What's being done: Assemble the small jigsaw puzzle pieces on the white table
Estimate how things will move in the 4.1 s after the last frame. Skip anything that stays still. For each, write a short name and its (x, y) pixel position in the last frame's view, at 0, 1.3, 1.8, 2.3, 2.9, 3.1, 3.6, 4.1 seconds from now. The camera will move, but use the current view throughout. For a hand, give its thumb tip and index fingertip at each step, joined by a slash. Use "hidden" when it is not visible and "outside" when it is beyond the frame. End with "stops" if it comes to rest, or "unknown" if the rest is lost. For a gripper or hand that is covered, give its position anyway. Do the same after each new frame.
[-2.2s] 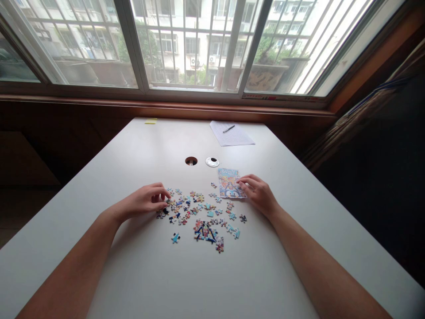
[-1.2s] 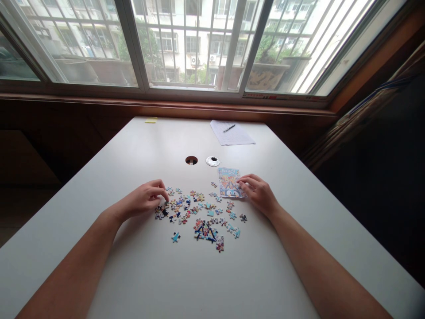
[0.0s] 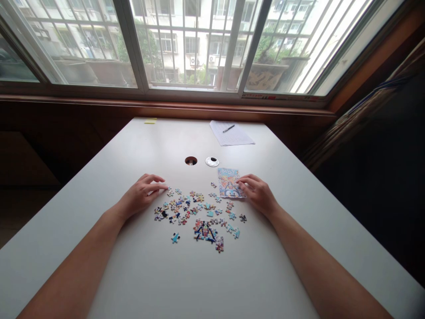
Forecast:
small multicolored jigsaw piece: (193, 194) (193, 194) (193, 194) (193, 193) (193, 191) (193, 189) (205, 196) (209, 208)
left hand: (161, 190)/(168, 190) (167, 190)/(175, 189) (190, 193)/(195, 192) (195, 193)/(195, 196) (195, 192)/(197, 193) (196, 190)/(195, 195) (203, 194)/(203, 196) (211, 206)/(207, 209)
right hand: (241, 183)/(236, 183) (215, 208)/(202, 203) (222, 201)/(213, 196) (226, 196)/(218, 193) (226, 197)/(219, 194) (227, 197)/(219, 194) (220, 203)/(214, 200) (213, 211)/(211, 207)

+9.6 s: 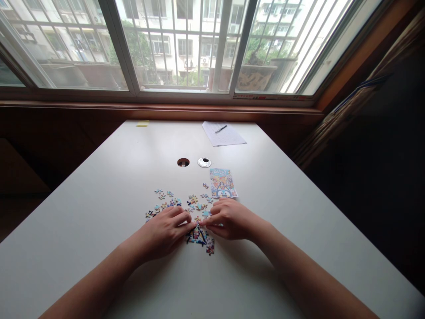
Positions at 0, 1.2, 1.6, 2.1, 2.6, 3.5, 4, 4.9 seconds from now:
left hand: (186, 233)/(199, 226) (187, 232)/(199, 227) (170, 205)/(179, 201) (162, 196)/(169, 192) (156, 193)/(165, 188) (150, 195)/(164, 190) stops
right hand: (208, 227)/(202, 228) (245, 174)/(240, 171) stops

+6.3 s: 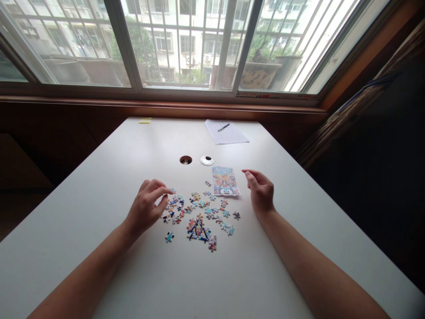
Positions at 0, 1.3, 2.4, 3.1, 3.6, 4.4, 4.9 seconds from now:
left hand: (166, 195)/(173, 195) (170, 198)/(175, 195) (150, 194)/(162, 182) (149, 189)/(154, 181) stops
right hand: (248, 173)/(243, 171) (247, 173)/(243, 172) (247, 173)/(242, 172) (225, 187)/(224, 179) (228, 185)/(227, 177) (234, 195)/(228, 195) (230, 205)/(222, 202)

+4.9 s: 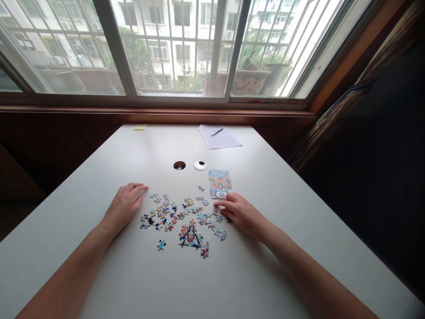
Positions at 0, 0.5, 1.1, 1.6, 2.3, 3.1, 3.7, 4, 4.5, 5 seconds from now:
right hand: (222, 209)/(214, 206) (222, 210)/(220, 209) (224, 214)/(222, 210) (223, 215)/(222, 212) (223, 214)/(221, 212) (225, 215)/(222, 210) (227, 213)/(223, 213) (227, 212)/(222, 213) stops

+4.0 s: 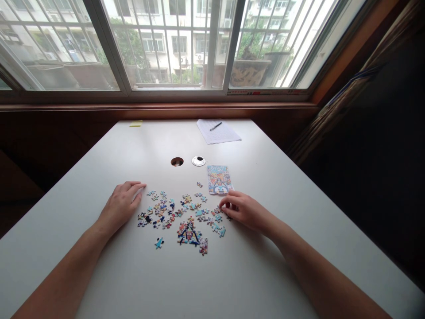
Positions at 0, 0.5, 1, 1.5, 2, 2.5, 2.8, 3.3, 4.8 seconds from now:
left hand: (141, 193)/(146, 186) (141, 194)/(146, 186) (141, 194)/(147, 187) (164, 210)/(166, 206) (168, 220)/(174, 217) (164, 218)/(170, 216) (164, 217)/(170, 216) (165, 219)/(169, 218) (134, 188)/(140, 181)

